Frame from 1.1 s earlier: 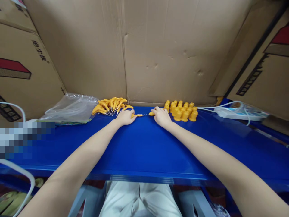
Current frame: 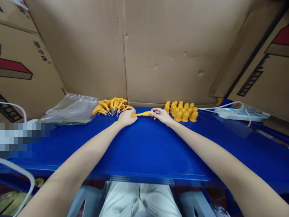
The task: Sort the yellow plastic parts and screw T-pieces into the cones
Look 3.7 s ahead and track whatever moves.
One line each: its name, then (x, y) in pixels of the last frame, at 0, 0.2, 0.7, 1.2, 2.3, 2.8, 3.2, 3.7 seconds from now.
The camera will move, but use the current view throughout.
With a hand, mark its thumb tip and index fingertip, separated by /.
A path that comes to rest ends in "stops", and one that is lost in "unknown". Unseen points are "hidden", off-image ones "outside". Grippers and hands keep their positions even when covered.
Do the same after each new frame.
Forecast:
right hand: (149, 113)/(150, 111) (149, 112)/(149, 111) (148, 110)/(152, 116) (149, 115)/(150, 112) (149, 117)/(151, 112) (149, 112)/(152, 117) (148, 114)/(149, 113) (149, 114)/(149, 114)

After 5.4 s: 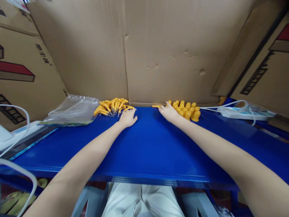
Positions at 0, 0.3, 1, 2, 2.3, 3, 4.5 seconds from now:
left hand: (136, 116)/(136, 110) (136, 116)/(136, 111) (136, 116)/(136, 112) (136, 116)/(137, 112) (136, 116)/(136, 113) (136, 116)/(136, 115) (116, 102)/(118, 99)

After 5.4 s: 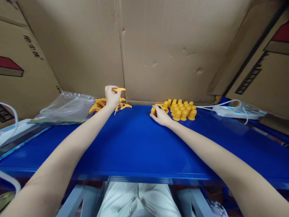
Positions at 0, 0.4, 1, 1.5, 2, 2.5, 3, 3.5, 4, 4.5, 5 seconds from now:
yellow T-piece corkscrew: (119, 90) (131, 98) (130, 108) (131, 111) (133, 111) (137, 114) stops
yellow plastic cone: (153, 111) (152, 112) (150, 113) (150, 112) (149, 112) (148, 113) (150, 112) (152, 112) (146, 114) (148, 110) (147, 113)
left hand: (119, 90)/(118, 88) (133, 98)/(129, 95) (125, 107)/(124, 103) (126, 110)/(129, 104) (128, 110)/(132, 106) (133, 111)/(136, 108) (134, 117)/(134, 114) (134, 116)/(133, 113) (132, 116)/(133, 113) (134, 116)/(134, 109) (133, 116)/(134, 110)
right hand: (151, 114)/(152, 106) (152, 114)/(151, 110) (152, 115)/(148, 112) (152, 114)/(149, 110) (151, 115)/(148, 110) (151, 114)/(147, 110) (152, 114)/(149, 110) (156, 114)/(151, 110) (147, 116)/(142, 109) (149, 109)/(150, 106) (148, 110)/(150, 114)

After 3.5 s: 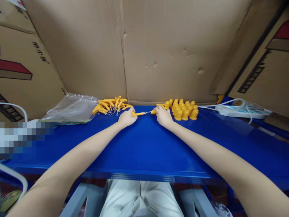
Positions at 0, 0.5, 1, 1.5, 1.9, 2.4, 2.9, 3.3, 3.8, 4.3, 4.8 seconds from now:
yellow plastic cone: (154, 112) (148, 114) (149, 110) (149, 113) stops
right hand: (158, 114)/(152, 110) (149, 116)/(143, 109) (151, 109)/(151, 106) (149, 110)/(152, 114) (152, 104)/(154, 115) (151, 109)/(151, 112) (150, 107)/(154, 116) (151, 105)/(154, 118) (149, 111)/(150, 110) stops

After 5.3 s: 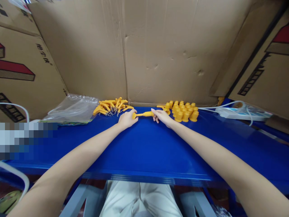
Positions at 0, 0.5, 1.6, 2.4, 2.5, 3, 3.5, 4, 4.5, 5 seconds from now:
yellow T-piece corkscrew: (137, 115) (137, 115) (137, 115) (141, 109) (150, 104) (159, 104) (162, 105) stops
yellow plastic cone: (149, 114) (149, 114) (148, 113) (152, 102) (158, 99) (163, 102) (167, 105) (170, 108) stops
yellow plastic cone: (179, 117) (179, 117) (179, 117) (179, 117) (179, 117) (179, 117) (179, 117) (179, 117) (179, 118) (175, 122)
left hand: (137, 118)/(136, 113) (137, 118)/(136, 114) (136, 117)/(136, 113) (140, 116)/(138, 103) (140, 117)/(140, 106) (139, 118)/(141, 112) (139, 119)/(141, 113) (139, 119)/(141, 114) (139, 119)/(140, 119) (122, 107)/(123, 103)
right hand: (150, 108)/(154, 116) (151, 107)/(154, 116) (150, 111)/(152, 114) (153, 100)/(153, 98) (156, 99)/(156, 96) (164, 113)/(157, 112) (165, 114)/(162, 114) (171, 108)/(172, 107) (176, 112)/(177, 109) (170, 117)/(171, 116)

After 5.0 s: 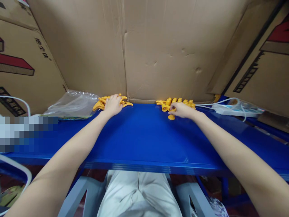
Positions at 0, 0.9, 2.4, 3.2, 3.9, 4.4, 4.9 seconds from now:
yellow T-piece corkscrew: hidden hidden (128, 111) (129, 112) (133, 111) (136, 112) (136, 112)
yellow plastic cone: (172, 115) (162, 114) (150, 113) (149, 113) (150, 113) (148, 113) (147, 113)
left hand: (122, 104)/(122, 100) (109, 102)/(113, 100) (128, 109)/(122, 109) (125, 113)/(126, 113) (130, 112)/(132, 111) (134, 115)/(136, 112) (134, 114)/(134, 112)
right hand: (169, 113)/(170, 112) (157, 117)/(161, 117) (150, 114)/(150, 113) (150, 114)/(149, 111) (154, 114)/(150, 111) (149, 114)/(147, 110) (148, 114)/(147, 108)

